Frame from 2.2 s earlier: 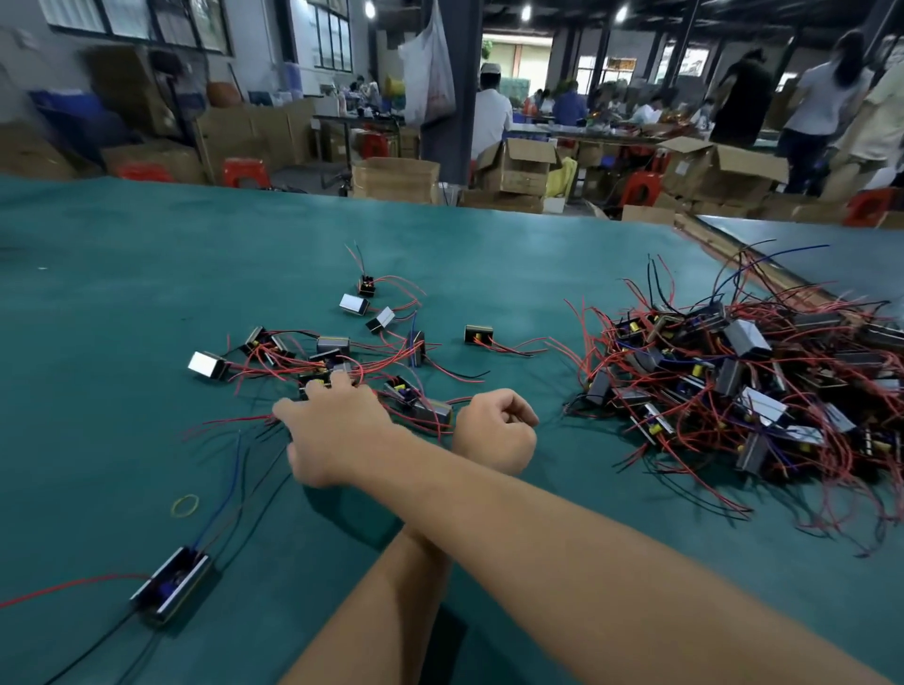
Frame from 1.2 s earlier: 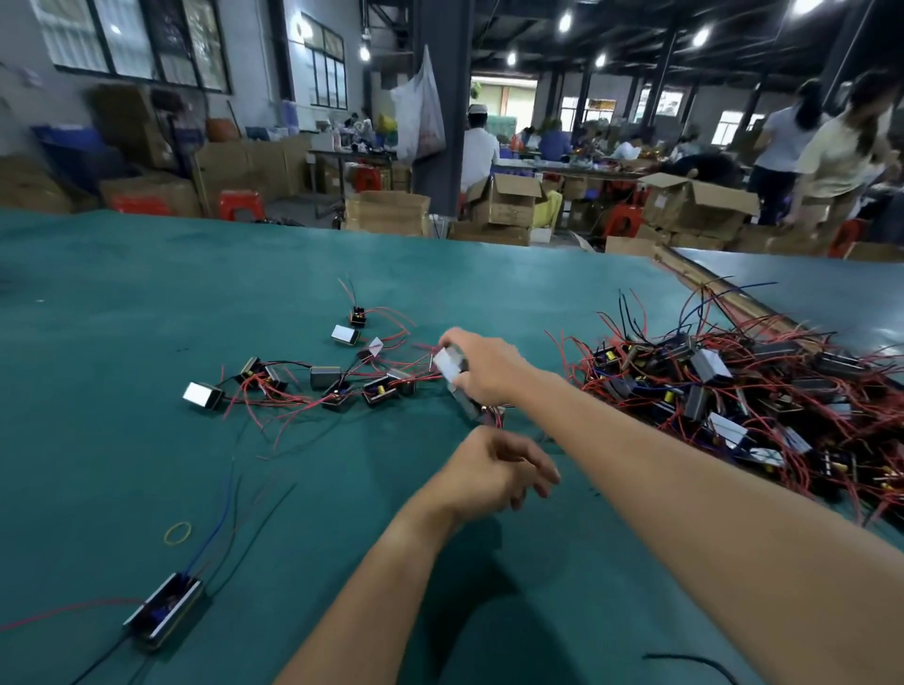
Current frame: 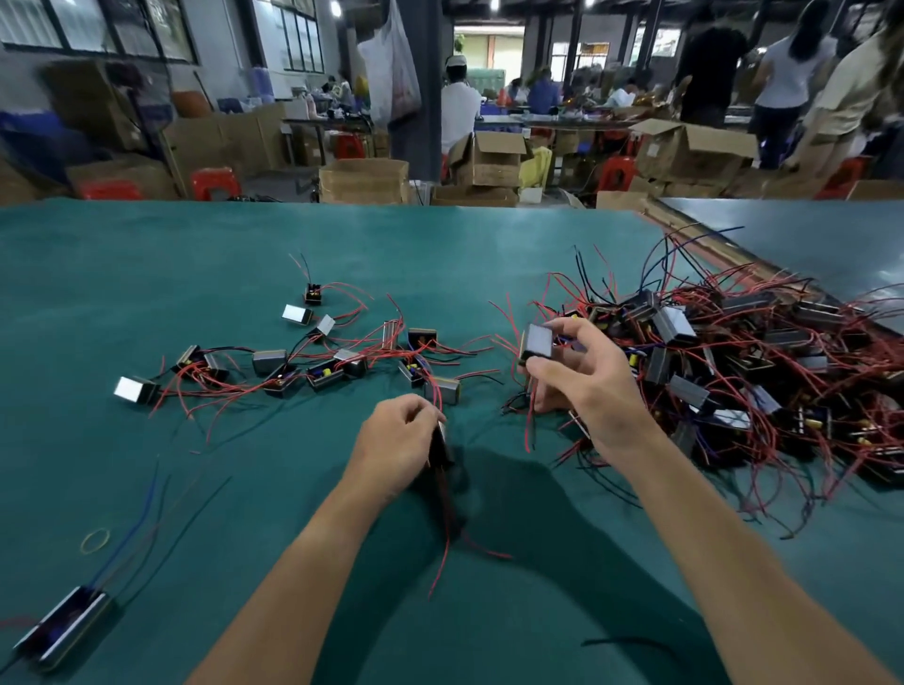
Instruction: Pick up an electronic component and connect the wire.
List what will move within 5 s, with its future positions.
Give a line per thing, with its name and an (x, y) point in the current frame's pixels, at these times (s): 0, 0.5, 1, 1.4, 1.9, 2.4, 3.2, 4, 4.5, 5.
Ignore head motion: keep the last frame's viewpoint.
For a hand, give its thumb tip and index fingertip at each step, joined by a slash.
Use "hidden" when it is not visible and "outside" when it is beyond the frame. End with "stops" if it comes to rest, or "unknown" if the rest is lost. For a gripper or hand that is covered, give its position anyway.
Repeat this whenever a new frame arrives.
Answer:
grey metal-cased module with red and black wires: (439, 446) (427, 464) (428, 468) (419, 471) (423, 472) (414, 475) (407, 468) (380, 492) (363, 507) hidden
grey metal-cased module with red and black wires: (537, 343) (511, 492) (513, 494) (503, 501) (520, 500) (513, 471) (530, 463) (530, 462) (518, 453) (523, 467)
left hand: (428, 411)/(443, 429) (423, 396)/(441, 420) (435, 413)/(447, 403) (439, 452)/(433, 412) (445, 458)/(435, 427) (425, 440)/(413, 428) (416, 488)/(423, 462) (414, 435)/(427, 437) (408, 503)/(411, 448) (389, 457)/(427, 424)
right hand: (522, 363)/(537, 337) (486, 489)/(492, 469) (492, 437)/(522, 444) (476, 457)/(515, 467) (493, 455)/(530, 459) (512, 402)/(519, 405) (497, 439)/(530, 464) (499, 404)/(507, 431) (513, 372)/(502, 407) (517, 368)/(504, 390)

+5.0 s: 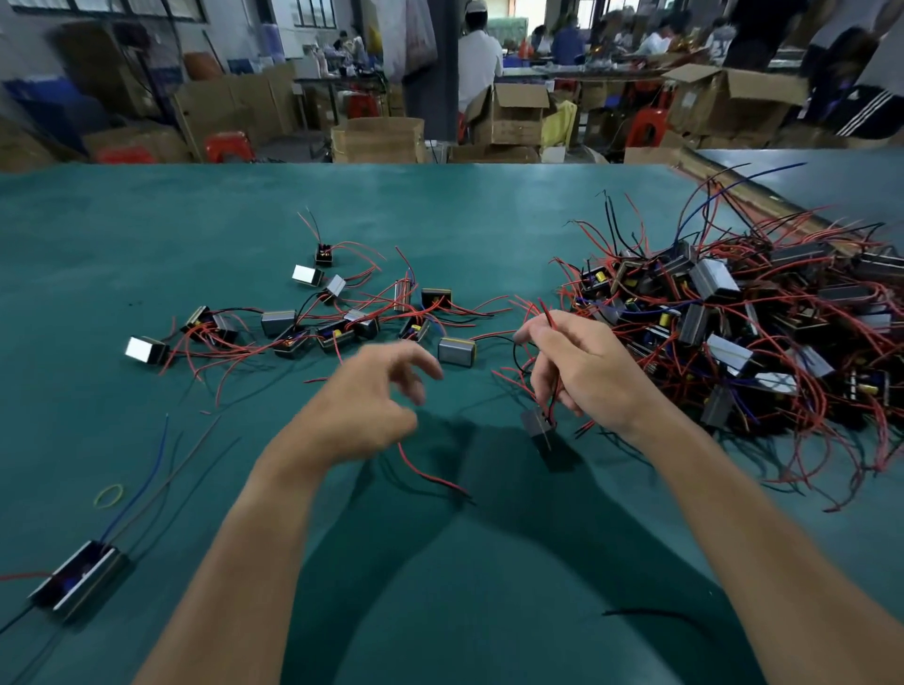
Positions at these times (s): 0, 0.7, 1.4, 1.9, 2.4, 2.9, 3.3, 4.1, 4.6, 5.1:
grey metal-cased module with red and black wires: (538, 428) (515, 426) (527, 457) (519, 460) (514, 442) (536, 457) (568, 468) (540, 456) (525, 465) (520, 464)
left hand: (397, 416)/(437, 382) (413, 441)/(446, 426) (438, 398)/(443, 408) (407, 385)/(438, 378) (460, 388)/(474, 376) (477, 399)/(479, 360) (443, 380)/(468, 371) (456, 384)/(466, 379) (475, 362)/(486, 354) (464, 350)/(476, 348)
right hand: (534, 324)/(519, 347) (519, 342)/(531, 350) (504, 386)/(518, 386) (495, 388)/(503, 383) (519, 367)/(526, 333) (494, 360)/(497, 351) (547, 397)/(496, 380) (505, 349)/(494, 355) (488, 357)/(489, 364) (478, 373)/(478, 400)

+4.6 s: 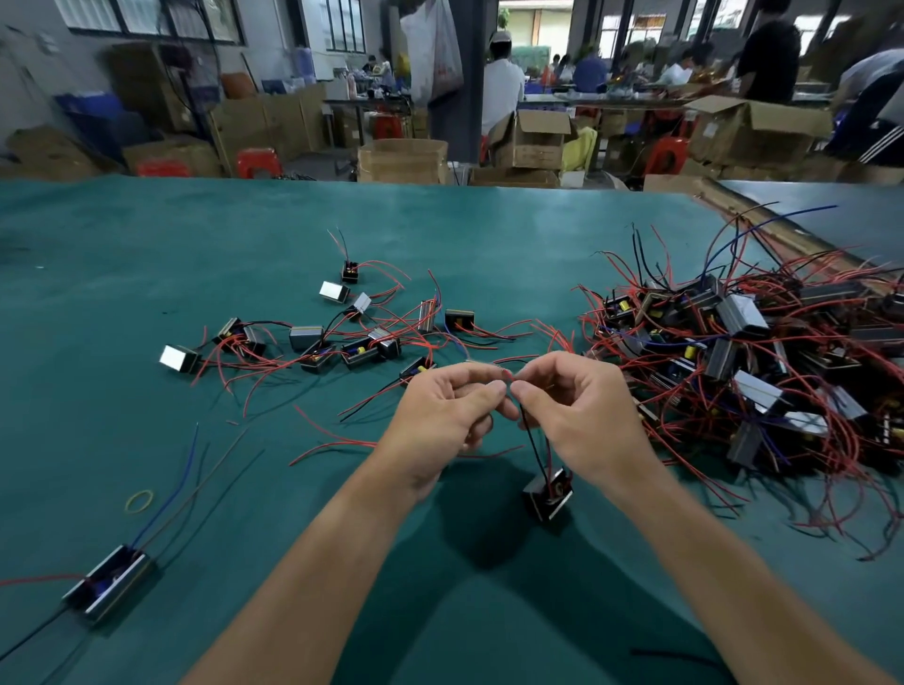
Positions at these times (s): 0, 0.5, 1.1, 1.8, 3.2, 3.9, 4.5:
grey metal-cased module with red and black wires: (548, 494) (543, 494) (550, 503) (554, 510) stops
left hand: (500, 388)/(512, 380) (490, 376)/(502, 374) (502, 388)/(505, 380) (507, 410)/(511, 400) (514, 422)/(500, 402) (513, 433)/(513, 431) (516, 411)/(513, 417)
right hand: (513, 383)/(515, 390) (505, 399)/(504, 427) (492, 422)/(487, 448) (496, 434)/(502, 463) (531, 392)/(543, 408) (517, 426)/(523, 430) (525, 398)/(539, 420)

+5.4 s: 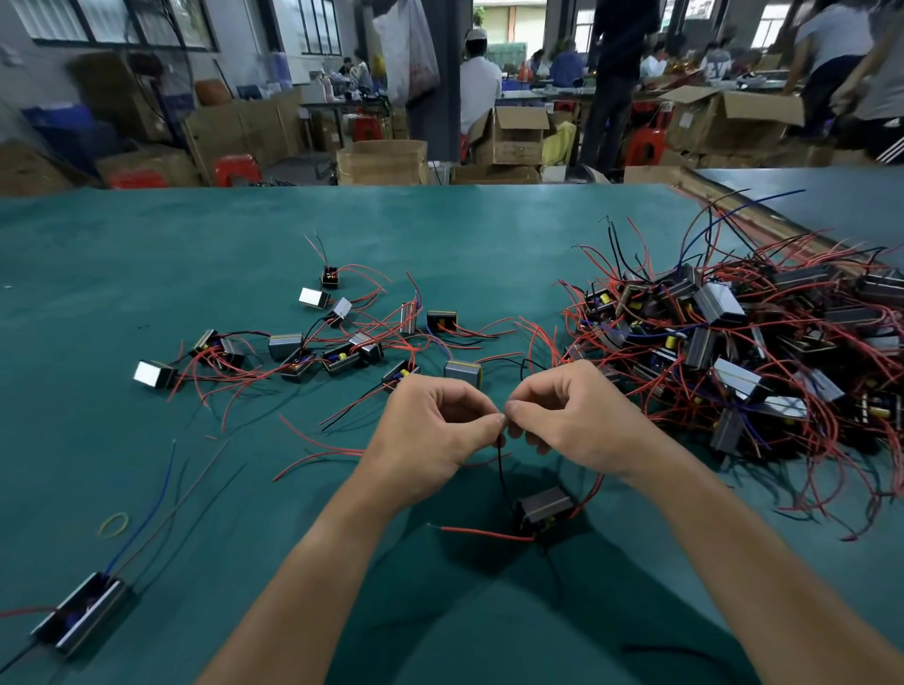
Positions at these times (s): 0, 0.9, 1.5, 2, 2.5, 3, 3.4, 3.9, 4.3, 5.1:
left hand: (501, 423)/(505, 431) (509, 425)/(509, 430) (501, 420)/(501, 430) (493, 417)/(493, 425) (504, 420)/(508, 428) (505, 420)/(506, 429) (497, 421)/(499, 427) (495, 396)/(497, 407) (487, 402)/(500, 411) (499, 425)/(473, 412)
right hand: (505, 403)/(507, 431) (508, 426)/(515, 424) (512, 415)/(510, 416) (500, 409)/(504, 418) (503, 403)/(515, 435) (502, 407)/(504, 433) (502, 410)/(506, 417) (491, 467)/(483, 467) (507, 389)/(508, 391) (504, 419)/(503, 421)

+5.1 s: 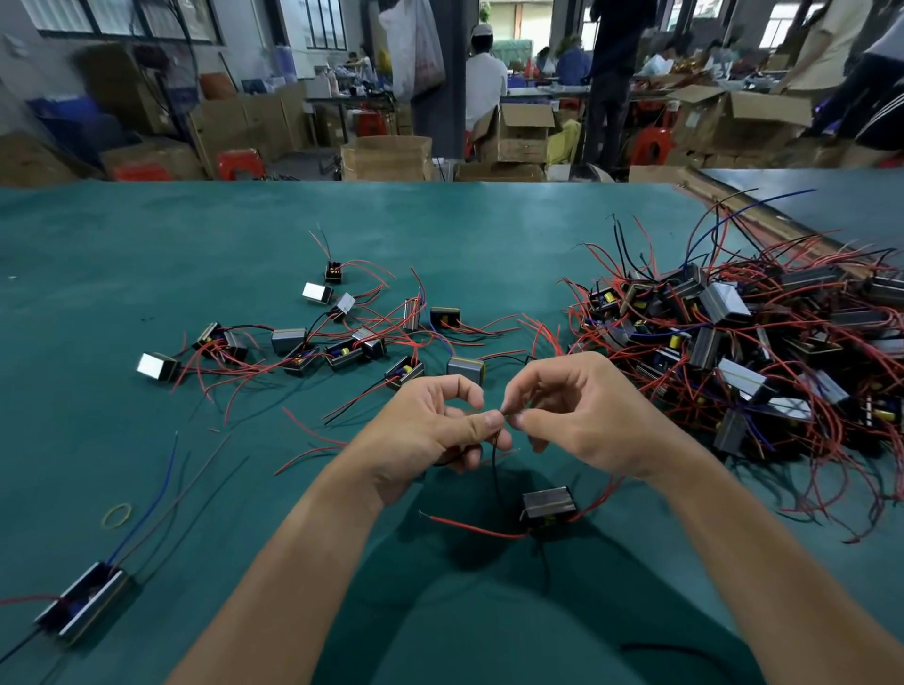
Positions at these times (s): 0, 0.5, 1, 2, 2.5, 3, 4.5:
left hand: (503, 420)/(477, 407) (506, 423)/(475, 411) (495, 401)/(503, 406) (509, 477)/(492, 444) (507, 526)/(500, 497) (456, 443)/(493, 414) (526, 445)/(481, 397)
right hand: (508, 415)/(508, 416) (509, 423)/(519, 437) (515, 409)/(521, 419) (537, 383)/(521, 381) (532, 391)/(524, 390) (516, 402)/(520, 388) (495, 407)/(498, 416)

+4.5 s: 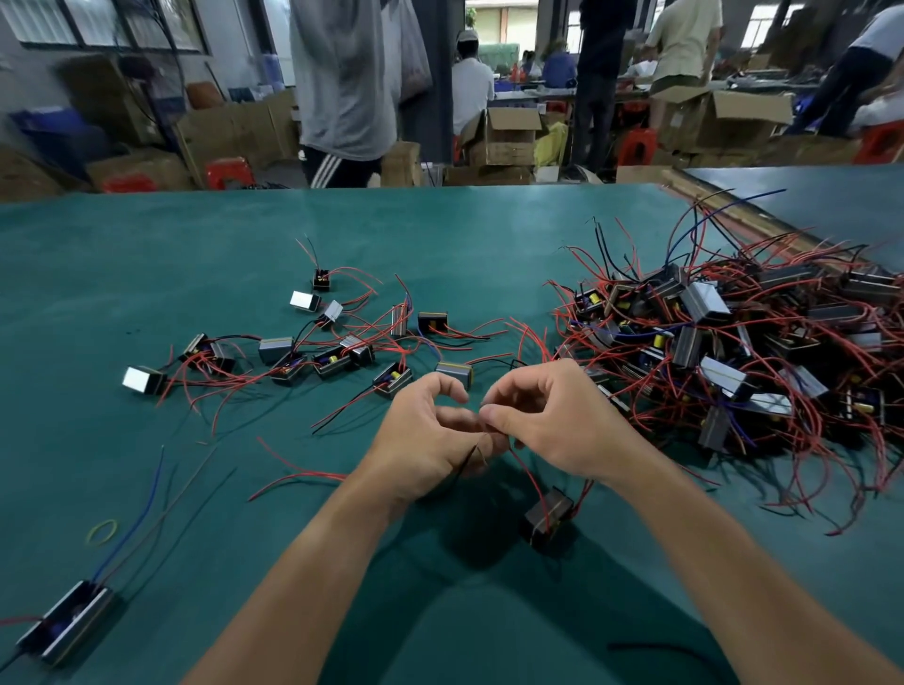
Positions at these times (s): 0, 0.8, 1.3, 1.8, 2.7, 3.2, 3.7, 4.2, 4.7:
grey metal-cased module with red and black wires: (435, 490) hidden hidden hidden hidden hidden (413, 488) (420, 489) (412, 486)
left hand: (511, 449)/(466, 402) (493, 436)/(484, 420) (474, 410)/(480, 410) (493, 439)/(488, 421) (492, 437)/(494, 436) (492, 428)/(494, 433) (495, 434)/(496, 439) (493, 443)/(500, 446) (490, 434)/(494, 437)
right hand: (480, 412)/(483, 421) (492, 402)/(496, 423) (489, 405)/(494, 414) (484, 415)/(484, 407) (490, 423)/(508, 444) (491, 413)/(507, 445) (499, 435)/(498, 422) (492, 428)/(499, 437) (499, 433)/(489, 421)

